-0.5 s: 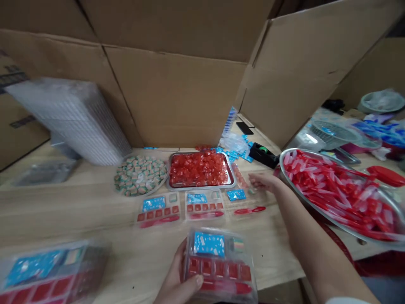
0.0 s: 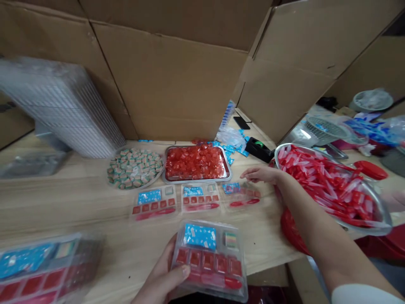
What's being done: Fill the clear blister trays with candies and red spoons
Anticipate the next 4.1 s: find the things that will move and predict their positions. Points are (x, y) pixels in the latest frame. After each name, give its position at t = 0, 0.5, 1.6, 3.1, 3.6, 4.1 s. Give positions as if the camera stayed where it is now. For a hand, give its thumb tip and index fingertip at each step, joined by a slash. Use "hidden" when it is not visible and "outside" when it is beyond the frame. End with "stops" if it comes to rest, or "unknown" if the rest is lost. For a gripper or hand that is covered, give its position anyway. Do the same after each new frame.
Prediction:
stack of filled blister trays: (210, 258) (235, 237) (211, 247) (250, 203) (249, 202) (208, 197)
filled blister tray: (241, 193) (246, 204) (242, 206) hidden hidden hidden
left hand: (186, 265)/(188, 230) (216, 243)/(213, 215) (195, 256)/(192, 232) (249, 213)/(224, 197) unknown
right hand: (245, 176)/(243, 176) (244, 186)/(239, 187) (262, 206)/(256, 199) (259, 195)/(253, 197) (259, 195)/(253, 196) (221, 188)/(215, 190)

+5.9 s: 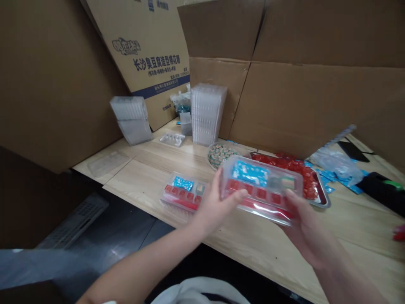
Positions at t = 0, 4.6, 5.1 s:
stack of filled blister trays: (261, 188) (127, 138) (118, 137)
stack of filled blister trays: (184, 194) (139, 158) (131, 155)
short stack of empty clear trays: (108, 163) (92, 163) (84, 166)
left hand: (242, 194)/(224, 169) (99, 178)/(104, 173) (75, 181)/(78, 172)
right hand: (282, 189)/(265, 184) (130, 131)/(132, 136) unknown

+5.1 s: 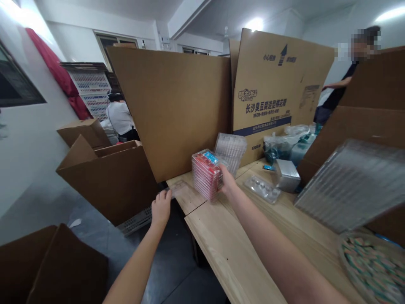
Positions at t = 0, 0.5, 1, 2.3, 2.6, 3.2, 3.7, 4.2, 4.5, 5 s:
short stack of empty clear trays: (177, 188) (186, 238) outside (280, 254) (280, 254) (280, 254) (280, 254) (280, 254) (271, 238) (265, 239)
stack of empty clear trays: (231, 146) (231, 146) (231, 146) (231, 146) (234, 146) (255, 152) outside outside hidden hidden
left hand: (167, 200)/(171, 191) (172, 262)/(176, 243) outside (275, 232)/(282, 208) (239, 150)/(238, 142) (253, 157)/(253, 150) outside (323, 269)/(312, 251) (289, 267)/(298, 267) (276, 269)/(281, 258)

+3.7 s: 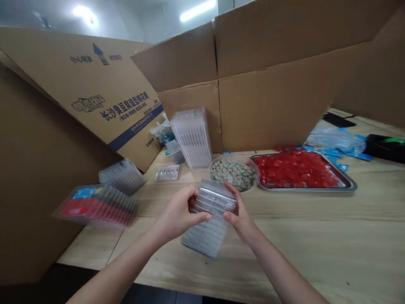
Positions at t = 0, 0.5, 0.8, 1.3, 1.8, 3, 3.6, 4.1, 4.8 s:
short stack of empty clear trays: (189, 210) (189, 210) (179, 207) (176, 212) (178, 203) (96, 257) (109, 263) stops
stack of empty clear trays: (209, 217) (263, 247) (283, 272) (276, 272) (265, 268) (214, 228) (221, 233) (272, 282) (311, 290)
left hand: (210, 216)/(199, 206) (188, 206)/(181, 201) (190, 216)/(193, 210) (186, 225)/(186, 215) (180, 220)/(176, 203) (88, 272)/(81, 278) (237, 250)/(227, 208) (280, 287)/(248, 224) (300, 280)/(279, 236)
right hand: (226, 213)/(225, 183) (278, 226)/(270, 210) (302, 244)/(282, 231) (291, 241)/(272, 223) (281, 238)/(265, 228) (220, 254)/(217, 235) (276, 256)/(270, 253) (309, 258)/(302, 262) (288, 256)/(280, 256)

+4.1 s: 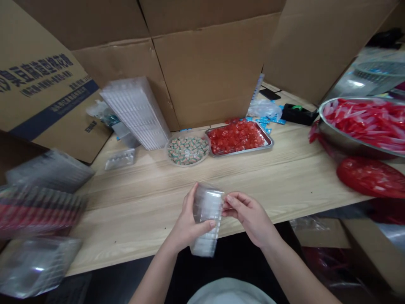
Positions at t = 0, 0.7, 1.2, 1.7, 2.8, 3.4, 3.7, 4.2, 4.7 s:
stack of empty clear trays: (206, 220) (228, 215) (205, 199) (212, 202) (229, 189) (200, 188) (182, 192) (210, 198) (210, 198)
empty clear blister tray: hidden hidden hidden hidden (318, 168) (318, 168) (318, 168) (318, 175) (333, 204)
empty clear blister tray: hidden hidden hidden hidden hidden (248, 198) (266, 192) (277, 190) (270, 173)
left hand: (213, 221)/(196, 185) (223, 211)/(216, 187) (215, 205)/(202, 180) (220, 206)/(216, 183) (234, 203)/(236, 182) (210, 191)/(208, 175) (190, 200)/(193, 188) (232, 200)/(254, 191) (249, 172)/(250, 170)
right hand: (228, 195)/(227, 199) (215, 198)/(213, 200) (223, 198)/(218, 198) (222, 197)/(221, 199) (244, 194)/(238, 197) (276, 188)/(269, 190) (303, 189)/(301, 189) (307, 195)/(306, 183) (314, 225)/(310, 211)

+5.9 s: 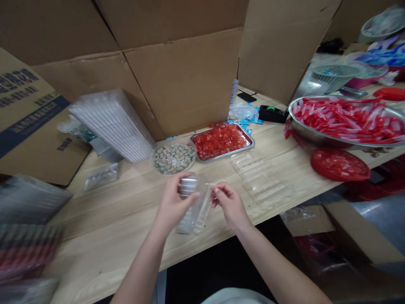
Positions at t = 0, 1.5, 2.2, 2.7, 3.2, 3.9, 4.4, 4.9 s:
stack of empty clear trays: (187, 203) (175, 225) (156, 197) (159, 193) (166, 241) (114, 231) (145, 255) hidden
empty clear blister tray: (204, 207) (202, 189) (220, 174) (223, 175) stops
empty clear blister tray: hidden (192, 229) (249, 237) (232, 204) stops
empty clear blister tray: hidden hidden hidden hidden hidden (172, 211) (172, 199) (172, 199)
left hand: (194, 191)/(187, 174) (183, 222)/(174, 200) (223, 187)/(227, 186) (169, 197)/(149, 180) (179, 242)/(166, 205) (126, 230)/(113, 211) (163, 257)/(149, 219) unknown
right hand: (215, 185)/(214, 189) (208, 214)/(207, 217) (274, 234)/(271, 234) (250, 250)/(245, 236) (178, 221)/(176, 223) (188, 208)/(191, 207) (160, 234)/(161, 238) (207, 252)/(207, 253)

